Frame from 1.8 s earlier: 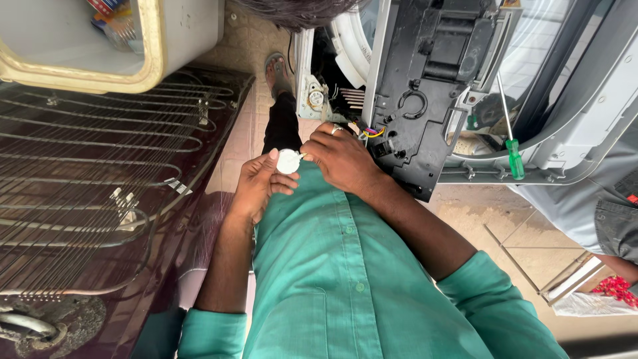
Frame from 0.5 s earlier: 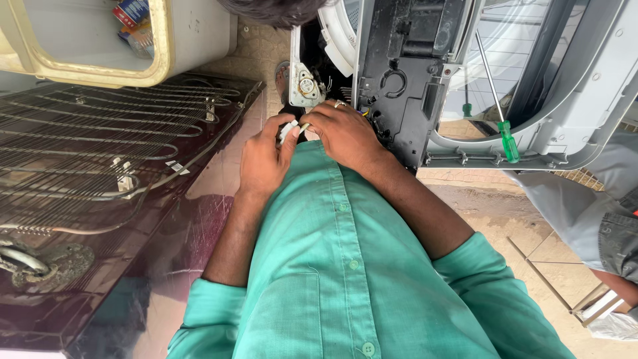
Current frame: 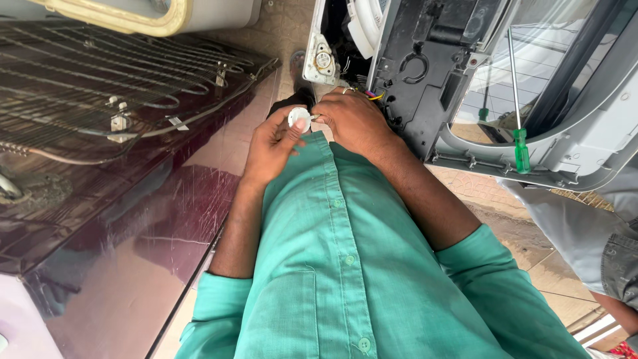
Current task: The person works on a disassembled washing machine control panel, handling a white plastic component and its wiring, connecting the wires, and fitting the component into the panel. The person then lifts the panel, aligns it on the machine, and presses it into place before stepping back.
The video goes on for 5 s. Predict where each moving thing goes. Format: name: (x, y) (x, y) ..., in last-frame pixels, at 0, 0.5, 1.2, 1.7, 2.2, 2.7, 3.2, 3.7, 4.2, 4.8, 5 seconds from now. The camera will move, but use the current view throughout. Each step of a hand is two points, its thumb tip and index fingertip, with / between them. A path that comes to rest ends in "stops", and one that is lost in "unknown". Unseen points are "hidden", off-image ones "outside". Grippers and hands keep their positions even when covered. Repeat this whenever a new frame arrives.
round white plastic pressure sensor: (299, 120) (298, 125) (297, 123) (304, 127) (298, 114) (293, 114) (298, 108) (299, 112) (293, 113) (270, 131) (273, 116)
thin translucent rubber hose: (315, 117) (312, 121) (310, 124) (312, 122) (314, 119) (310, 108) (319, 87) (311, 107) (301, 104) (310, 83) (312, 86)
left hand: (302, 123)/(304, 115) (302, 138)/(302, 115) (297, 123)/(305, 109) (300, 127)/(312, 116) (309, 113)/(310, 102) (293, 109)/(298, 101) (297, 111)/(302, 89) (291, 101)/(303, 102) (285, 107)/(291, 108) (261, 115)/(267, 117) (268, 93)/(277, 94)
right hand: (320, 121)/(316, 115) (318, 129)/(311, 116) (319, 128)/(316, 123) (322, 125)/(326, 124) (325, 123)/(320, 117) (316, 132)/(312, 92) (323, 128)/(307, 93) (314, 110)/(313, 102) (307, 101)/(306, 97) (311, 85)/(314, 78) (308, 89)/(317, 80)

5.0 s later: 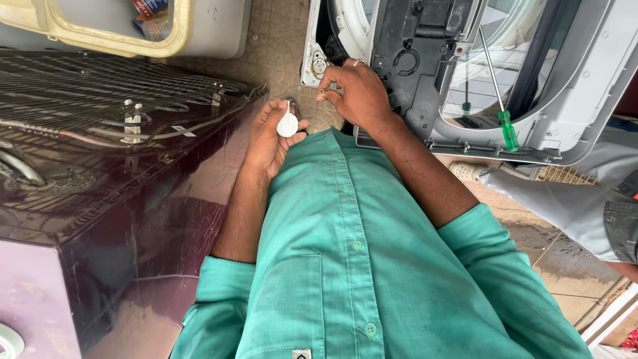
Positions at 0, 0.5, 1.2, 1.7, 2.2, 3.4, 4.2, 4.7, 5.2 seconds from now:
round white plastic pressure sensor: (287, 125) (302, 104) (302, 98) (305, 97) (312, 96) (302, 117) (299, 115) (295, 113) (303, 93)
thin translucent rubber hose: (323, 94) (327, 88) (329, 89) (328, 91) (328, 97) (326, 93) (325, 91) (312, 104) (315, 90)
left hand: (282, 102)/(289, 104) (313, 106)/(310, 87) (314, 99)/(313, 80) (318, 100)/(316, 78) (321, 101)/(321, 84) (312, 123)/(304, 106) (308, 125)/(303, 102) (285, 98)/(301, 100) (301, 71)/(311, 85)
right hand: (319, 97)/(327, 88) (330, 86)/(327, 80) (333, 87)/(330, 83) (334, 90)/(331, 83) (335, 96)/(332, 91) (453, 91)/(461, 76) (392, 106)/(398, 65) (316, 109)/(318, 103) (320, 87)/(323, 93)

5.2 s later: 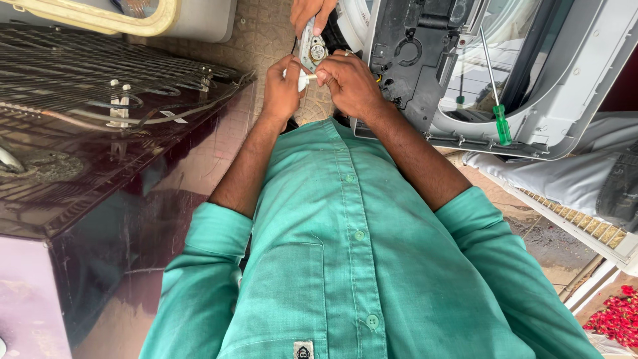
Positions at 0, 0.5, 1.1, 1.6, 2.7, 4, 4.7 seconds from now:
round white plastic pressure sensor: (301, 79) (296, 71) (292, 78) (289, 111) (323, 68) (280, 21) (299, 17)
black plastic control panel: (411, 56) (411, 56) (411, 56) (411, 56) (404, 68) (341, 40) (350, 27)
left hand: (300, 56)/(310, 70) (309, 57)/(303, 64) (292, 58)/(297, 72) (293, 105)/(291, 100) (326, 78)/(324, 49) (313, 35)/(285, 8) (321, 25)/outside
right hand: (320, 73)/(322, 79) (312, 71)/(323, 84) (315, 77)/(311, 67) (327, 88)/(321, 74) (402, 119)/(439, 73) (393, 74)/(405, 56) (364, 71)/(369, 65)

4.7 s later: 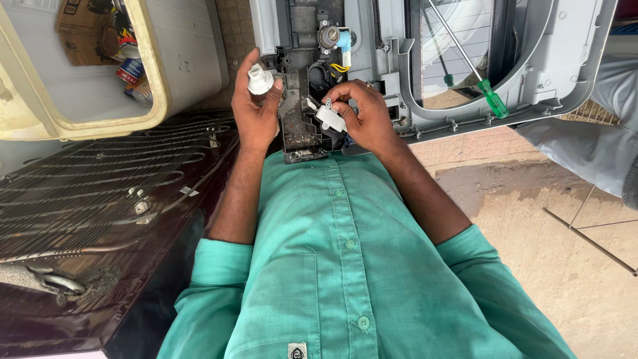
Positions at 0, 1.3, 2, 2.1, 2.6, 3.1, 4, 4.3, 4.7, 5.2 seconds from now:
round white plastic pressure sensor: (260, 80) (247, 75) hidden hidden hidden (296, 59) (278, 43) (272, 37) (270, 57) (259, 76)
white rectangular switch with wires: (331, 119) (325, 119) (310, 122) (312, 121) (319, 120) stops
small wire connector with yellow wires: hidden hidden hidden hidden (304, 82) (305, 83) (303, 81) (305, 77) (301, 86) (327, 61)
left hand: (281, 79)/(257, 50) (260, 81)/(242, 54) (275, 98)/(275, 90) (278, 102)/(277, 95) (278, 89)/(280, 82) (291, 47)/(289, 41) (290, 42)/(281, 28) (277, 29)/(269, 29) (274, 57)/(268, 45) (260, 78)/(262, 61)
right hand: (333, 103)/(334, 98) (321, 107)/(317, 94) (309, 115)/(301, 101) (308, 111)/(302, 99) (307, 89)/(304, 74) (306, 91)/(310, 79) (303, 89)/(312, 83) (305, 86)/(312, 80) (303, 92)/(307, 80) (325, 67)/(326, 59)

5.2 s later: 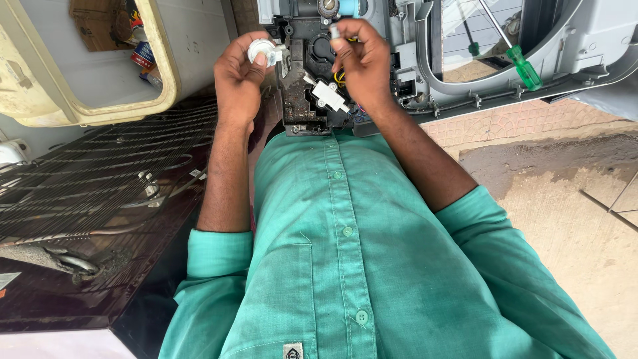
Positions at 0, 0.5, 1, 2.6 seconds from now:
round white plastic pressure sensor: (263, 53) (243, 41) (245, 44) (272, 54)
small wire connector with yellow wires: (335, 33) (327, 47) (303, 60) (302, 60)
left hand: (264, 54)/(265, 36) (268, 11)/(266, 11) (254, 29)/(254, 20) (297, 34)/(291, 18)
right hand: (333, 40)/(334, 31) (337, 54)/(336, 40) (312, 68)/(311, 52) (304, 61)/(315, 60)

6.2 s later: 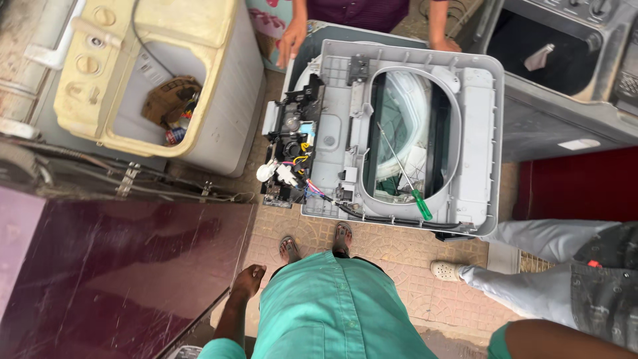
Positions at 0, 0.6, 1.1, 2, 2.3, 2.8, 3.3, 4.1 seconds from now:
left hand: (271, 260)/(265, 262) (279, 262)/(274, 262) (269, 267)/(264, 266) (305, 225)/(302, 218) (315, 219)/(306, 210) (316, 218)/(304, 209) (274, 206)/(277, 199) (258, 187)/(265, 183)
right hand: outside outside (402, 268)/(381, 239) (399, 318)/(400, 307) (405, 313)/(406, 297) (410, 292)/(406, 284) (389, 272)/(383, 265) (363, 244)/(362, 236)

